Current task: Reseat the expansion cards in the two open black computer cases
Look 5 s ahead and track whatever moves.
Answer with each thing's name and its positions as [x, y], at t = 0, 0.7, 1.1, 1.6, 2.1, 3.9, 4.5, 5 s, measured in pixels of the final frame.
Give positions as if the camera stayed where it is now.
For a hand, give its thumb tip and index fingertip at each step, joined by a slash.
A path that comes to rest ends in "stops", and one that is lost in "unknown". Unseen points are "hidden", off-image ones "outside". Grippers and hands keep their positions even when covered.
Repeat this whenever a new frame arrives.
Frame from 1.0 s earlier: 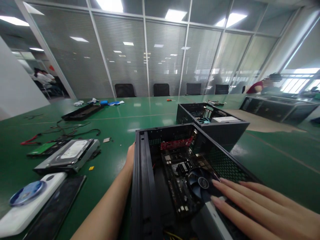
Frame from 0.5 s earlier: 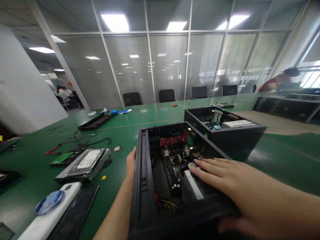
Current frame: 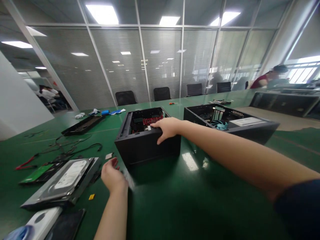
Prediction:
black computer case with black fan: [149, 135] [143, 123] stops
black computer case with teal fan: [229, 124] [229, 124] [229, 124] [225, 129] [239, 164] [228, 204] stops
left hand: [113, 161]/[118, 158] [122, 158]/[125, 158] [124, 157]/[129, 158] [131, 156]/[134, 159] [134, 156]/[137, 160] [155, 161]/[157, 162] [156, 161]/[155, 168] unknown
right hand: [159, 145]/[152, 125] [157, 145]/[148, 129] [208, 130]/[213, 122] [216, 135]/[227, 139] [229, 196]/[246, 200] outside [185, 150]/[184, 144] [192, 151]/[184, 148]

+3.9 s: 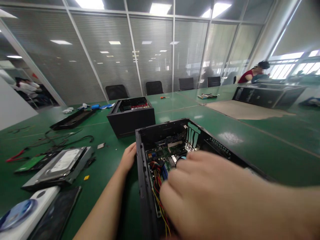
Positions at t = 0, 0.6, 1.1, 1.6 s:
right hand: [165, 219]/[173, 208] [165, 136]/[165, 132] [171, 137]/[166, 135] [168, 136]/[166, 137]

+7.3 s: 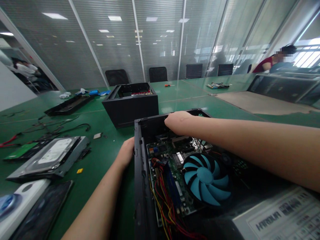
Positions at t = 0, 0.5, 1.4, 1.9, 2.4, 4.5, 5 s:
black computer case with teal fan: [202, 177] [202, 177] [202, 173] [205, 166] [208, 159] [231, 108] [231, 108]
left hand: [138, 140]/[138, 148] [139, 141]/[144, 144] [138, 141]/[145, 142] [137, 139]/[141, 138] [142, 142]/[143, 142] unknown
right hand: [175, 131]/[171, 127] [175, 132]/[172, 127] outside unknown

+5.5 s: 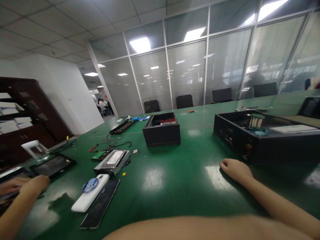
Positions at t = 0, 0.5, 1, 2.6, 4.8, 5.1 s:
black computer case with black fan: [162, 129] [164, 128] [164, 128] hidden [198, 184] [198, 184]
red expansion card: [167, 121] [167, 121] [167, 121] [167, 121] [200, 154] [200, 154]
left hand: outside [167, 130]/[158, 124] [164, 126]/[158, 127] unknown
right hand: [221, 163]/[226, 169] [220, 161]/[224, 168] [219, 160]/[224, 167] [225, 163]/[227, 166] [226, 160]/[228, 163] [225, 159]/[227, 163]

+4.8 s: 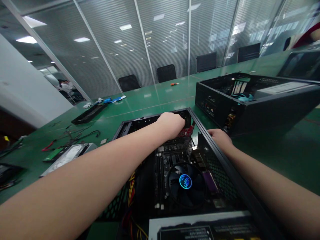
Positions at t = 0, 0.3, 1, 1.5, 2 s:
red expansion card: [179, 134] [179, 134] [180, 134] [180, 135] [168, 142]
left hand: [177, 131]/[177, 129] [177, 130]/[177, 127] [178, 131]/[178, 131] [179, 135]/[179, 131] [171, 138]/[171, 139]
right hand: [204, 138]/[206, 141] [203, 137]/[205, 141] [196, 138]/[192, 133] [199, 134]/[197, 133] [202, 128]/[201, 134]

